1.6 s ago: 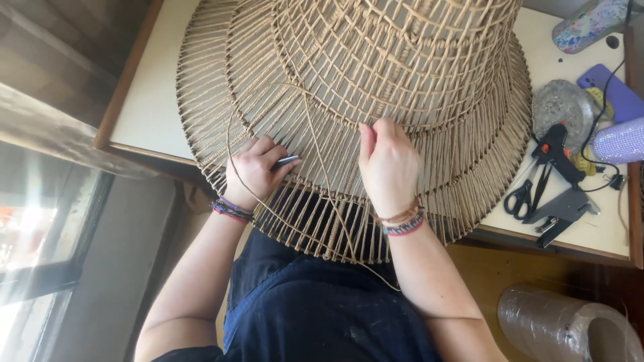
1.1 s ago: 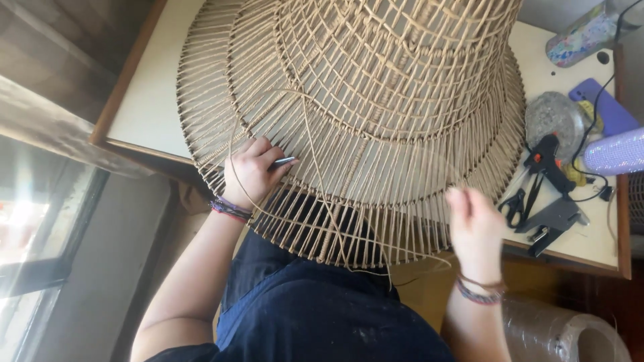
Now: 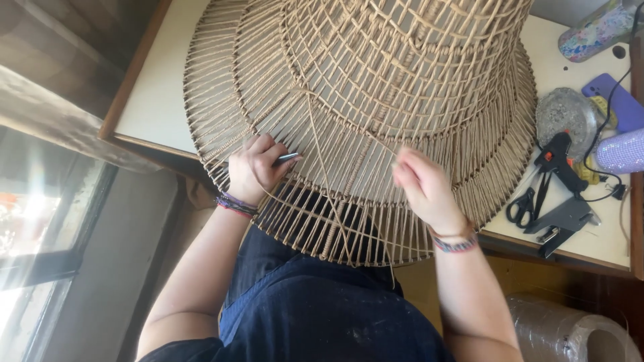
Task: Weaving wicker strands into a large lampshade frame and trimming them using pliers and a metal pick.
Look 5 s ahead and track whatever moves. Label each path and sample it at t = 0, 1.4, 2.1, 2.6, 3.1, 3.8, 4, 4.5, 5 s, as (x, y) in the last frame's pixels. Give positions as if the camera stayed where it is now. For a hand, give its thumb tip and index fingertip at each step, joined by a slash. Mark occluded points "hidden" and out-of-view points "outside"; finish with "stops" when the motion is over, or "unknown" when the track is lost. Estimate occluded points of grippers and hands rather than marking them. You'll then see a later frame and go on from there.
large woven wicker lampshade: (364, 106) (364, 107) (366, 106) (371, 104) (367, 108) (365, 104) (363, 105) (363, 112) (363, 125)
yellow and black needle-nose pliers: (277, 161) (277, 160) (273, 166) (273, 158) (273, 161) (273, 161) (274, 159) (272, 162) (332, 248)
long tan wicker strand: (367, 133) (367, 135) (349, 128) (405, 160) (393, 149) (403, 170) (370, 144) (404, 171) (366, 222)
left hand: (299, 158)/(283, 159) (297, 158)/(282, 158) (297, 162)/(281, 159) (295, 159)/(282, 155) (295, 161)/(282, 155) (294, 157)/(279, 155) (295, 158)/(280, 154) (294, 161)/(278, 159) (346, 248)/(352, 237)
right hand: (401, 162)/(398, 182) (390, 146)/(406, 139) (353, 137)/(375, 143) (444, 192)/(448, 213) (395, 184)/(419, 177) (427, 203)/(431, 219) (368, 158)/(371, 165) (436, 205)/(432, 220) (374, 247)/(373, 227)

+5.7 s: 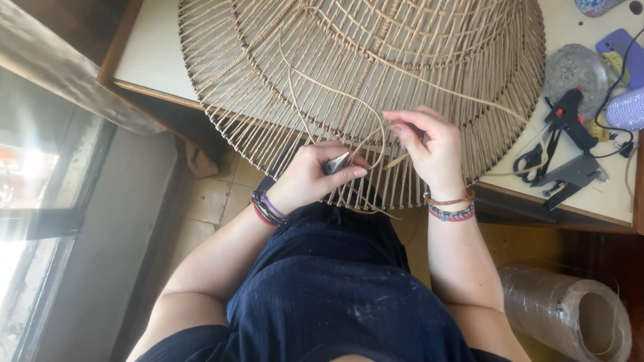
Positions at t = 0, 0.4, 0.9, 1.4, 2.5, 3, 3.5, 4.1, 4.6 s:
yellow and black needle-nose pliers: (330, 167) (324, 180) (315, 207) (296, 201) (358, 192) (351, 175) (350, 190) (337, 171) (344, 178)
long tan wicker strand: (380, 129) (373, 146) (363, 169) (359, 175) (413, 174) (419, 125) (425, 157) (407, 143) (430, 106)
left hand: (367, 172)/(368, 167) (355, 172)/(362, 166) (342, 196)/(349, 186) (324, 195)/(331, 189) (372, 191)/(375, 187) (370, 177)/(365, 164) (379, 204)/(379, 199) (357, 174)/(355, 169) (363, 181)/(363, 172)
right hand: (393, 122)/(389, 115) (413, 180)/(406, 177) (371, 202)/(372, 181) (408, 188)/(410, 161) (459, 173)/(453, 171) (477, 157)/(468, 157) (482, 145)/(468, 150) (431, 146)/(460, 112) (372, 172)/(368, 167)

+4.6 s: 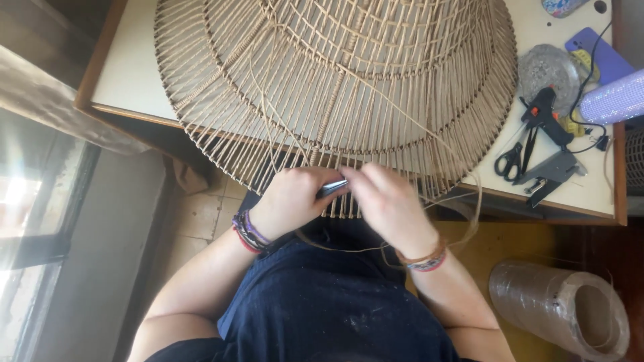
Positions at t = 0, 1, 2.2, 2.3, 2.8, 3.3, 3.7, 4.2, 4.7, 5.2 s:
yellow and black needle-nose pliers: (324, 190) (295, 185) (297, 149) (298, 162) (342, 162) (319, 149) (278, 136) (270, 128) stops
long tan wicker strand: (402, 116) (392, 170) (356, 78) (357, 77) (343, 71) (372, 89) (356, 77) (353, 81) (353, 79) (389, 101)
left hand: (342, 192)/(342, 183) (309, 189)/(311, 178) (328, 145)/(350, 143) (318, 151)/(347, 149) (343, 143)/(354, 147) (317, 143)/(335, 109) (273, 131)/(294, 102) (281, 116)/(294, 101) (287, 121)/(294, 102) (276, 115)/(292, 101)
right hand: (350, 183)/(346, 178) (441, 169)/(442, 167) (369, 89)/(370, 90) (370, 81)/(371, 86) (347, 77)/(369, 100) (418, 107)/(422, 119) (368, 95)/(367, 98) (362, 86)/(378, 115) (353, 99)/(356, 98) (434, 128)/(435, 156)

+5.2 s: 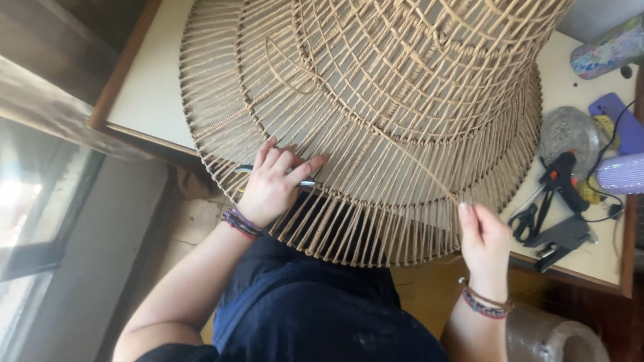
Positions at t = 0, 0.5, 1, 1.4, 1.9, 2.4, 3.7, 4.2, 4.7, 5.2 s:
large woven wicker lampshade: (367, 103) (370, 106) (372, 105) (368, 105) (368, 106) (362, 102) (342, 67) stops
yellow and black needle-nose pliers: (294, 182) (294, 181) (293, 182) (293, 183) (292, 181) (285, 181) (353, 127) (360, 145) (361, 146) (368, 142)
long tan wicker strand: (418, 164) (404, 158) (380, 137) (418, 164) (387, 139) (395, 145) (384, 129) stops
left hand: (302, 168)/(322, 158) (300, 167)/(323, 157) (295, 169)/(323, 160) (297, 168)/(323, 159) (297, 169)/(324, 157) (296, 171)/(318, 158) (322, 92)/(323, 55) (325, 97)/(325, 64) (314, 100)/(336, 81) (304, 90)/(335, 81)
right hand: (464, 204)/(461, 230) (433, 187)/(430, 205) (380, 146)/(394, 171) (458, 193)/(449, 214) (401, 148)/(408, 177) (411, 158)/(423, 183) (360, 162)/(334, 158) (355, 160)/(374, 153) (366, 179)/(339, 174) (376, 177)/(354, 180)

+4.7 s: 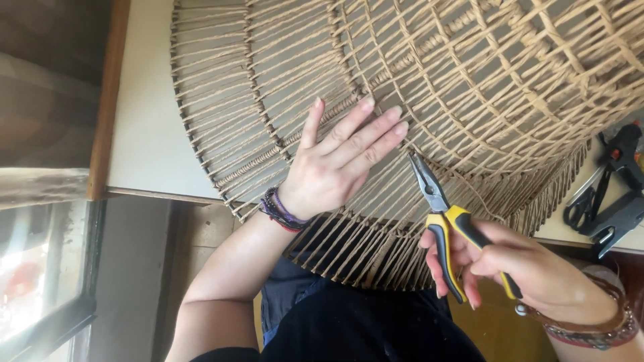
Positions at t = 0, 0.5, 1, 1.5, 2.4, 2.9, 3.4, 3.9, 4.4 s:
yellow and black needle-nose pliers: (446, 214) (448, 202) (448, 225) (441, 198) (422, 189) (459, 208) (453, 199) (447, 201) (463, 217)
left hand: (366, 146)/(402, 130) (354, 139)/(403, 133) (381, 151)/(372, 155) (377, 159)/(373, 123) (378, 155)/(404, 136) (368, 152)/(388, 147) (363, 150)/(388, 141) (382, 156)/(409, 148) (398, 168)/(419, 150)
right hand: (464, 266)/(421, 250) (469, 252)/(439, 255) (473, 268)/(427, 256) (468, 252)/(420, 244) (422, 218)/(435, 206) (476, 243)/(434, 246) (483, 256)/(434, 239) (445, 229)/(471, 198) (493, 275)/(442, 253)

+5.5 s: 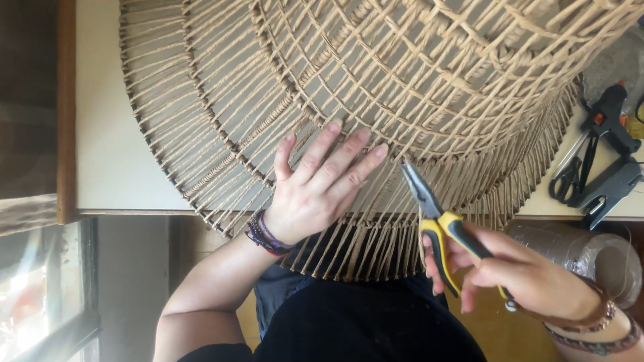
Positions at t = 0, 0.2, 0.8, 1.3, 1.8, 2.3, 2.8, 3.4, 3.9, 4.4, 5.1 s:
large woven wicker lampshade: (360, 105) (360, 105) (360, 105) (360, 105) (360, 105) (360, 105) (380, 101) (381, 98) (414, 110) stops
yellow and black needle-nose pliers: (440, 221) (441, 211) (450, 190) (472, 209) (462, 204) (298, 227) (319, 188) (292, 173) (352, 241) (478, 331) (330, 291)
long tan wicker strand: (419, 189) (419, 189) (438, 166) (442, 163) (442, 163) (442, 163) (413, 168) (416, 190) (452, 169) (479, 274) (441, 281)
left hand: (355, 169)/(382, 150) (355, 169)/(383, 153) (364, 157)/(398, 163) (353, 166)/(393, 168) (383, 221)/(383, 177) (291, 213)/(313, 214) (337, 178)/(319, 169) (319, 161)/(289, 157) (371, 225)/(358, 218) (511, 348)/(519, 307) (347, 297)/(325, 298)
right hand: (466, 277)/(420, 252) (470, 267)/(423, 246) (467, 193)/(474, 181) (479, 236)/(487, 201) (467, 217)/(472, 196) (449, 204)/(476, 181) (430, 188)/(433, 210) (475, 260)/(464, 259) (529, 229)/(516, 234) (489, 301)/(483, 290) (530, 303)/(527, 304)

